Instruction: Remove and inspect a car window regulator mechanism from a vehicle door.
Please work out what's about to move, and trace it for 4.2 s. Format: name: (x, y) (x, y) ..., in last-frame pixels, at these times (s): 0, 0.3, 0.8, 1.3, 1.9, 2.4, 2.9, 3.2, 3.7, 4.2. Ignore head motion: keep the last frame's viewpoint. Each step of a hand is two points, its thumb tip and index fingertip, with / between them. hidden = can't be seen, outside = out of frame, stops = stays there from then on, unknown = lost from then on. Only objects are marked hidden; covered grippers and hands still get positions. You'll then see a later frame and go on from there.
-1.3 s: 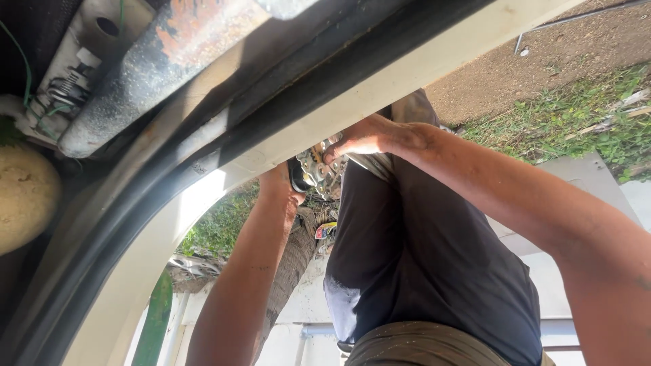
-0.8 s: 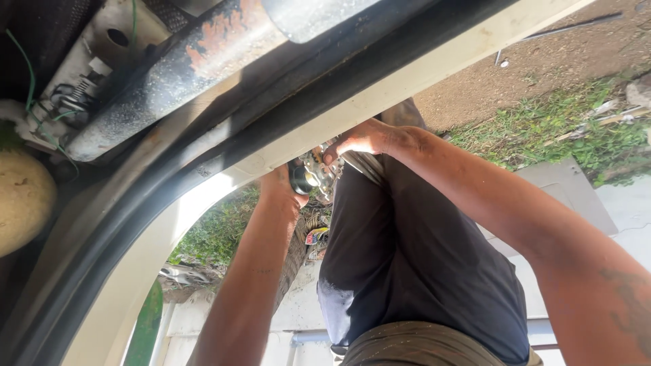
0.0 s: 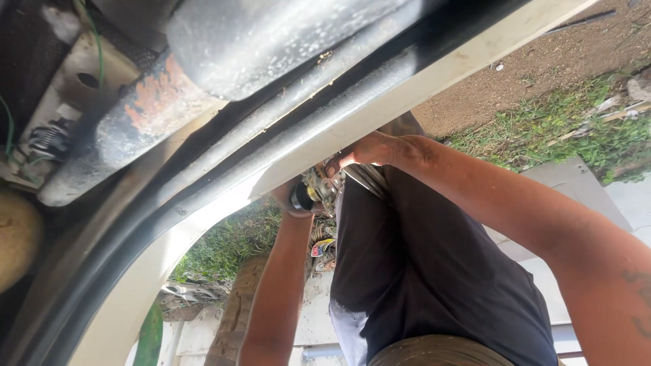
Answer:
metal window regulator mechanism: (332, 179) (335, 179) (335, 175) (336, 169) (326, 176) (336, 173) (338, 162) (361, 176) (514, 342) outside
black window crank handle: (301, 196) (306, 196) (302, 189) (299, 184) (306, 191) (310, 195) (302, 202) (338, 245) outside outside
left hand: (322, 208)/(287, 168) (324, 199)/(305, 155) (310, 194)/(292, 165) (312, 189)/(299, 160) (291, 181)/(299, 165) (295, 159)/(312, 170) (290, 162)/(303, 163) (341, 224)/(340, 190) outside outside
right hand: (331, 170)/(320, 151) (337, 169)/(323, 143) (331, 168)/(315, 146) (331, 167)/(312, 141) (319, 174)/(309, 149) (335, 176)/(324, 148) (347, 156)/(346, 148) (368, 175)/(365, 160) (534, 355)/(520, 308) outside

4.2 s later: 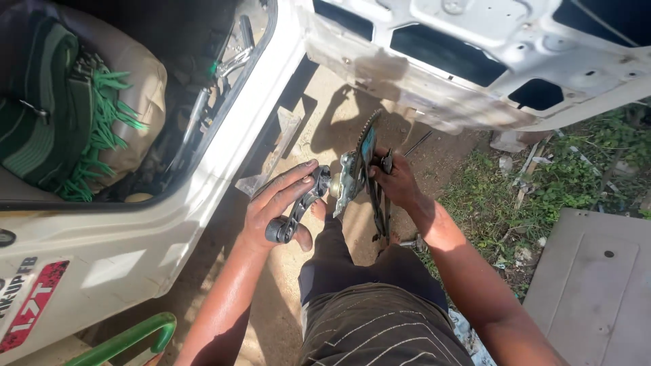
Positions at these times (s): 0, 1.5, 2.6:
metal window regulator mechanism: (364, 175) (323, 190) (400, 200)
black window crank handle: (300, 206) (255, 195) (376, 157)
left hand: (312, 249)/(311, 182) (246, 169)/(249, 180) (393, 116)/(385, 152)
right hand: (366, 168)/(360, 164) (332, 201)/(343, 186) (407, 194)/(402, 184)

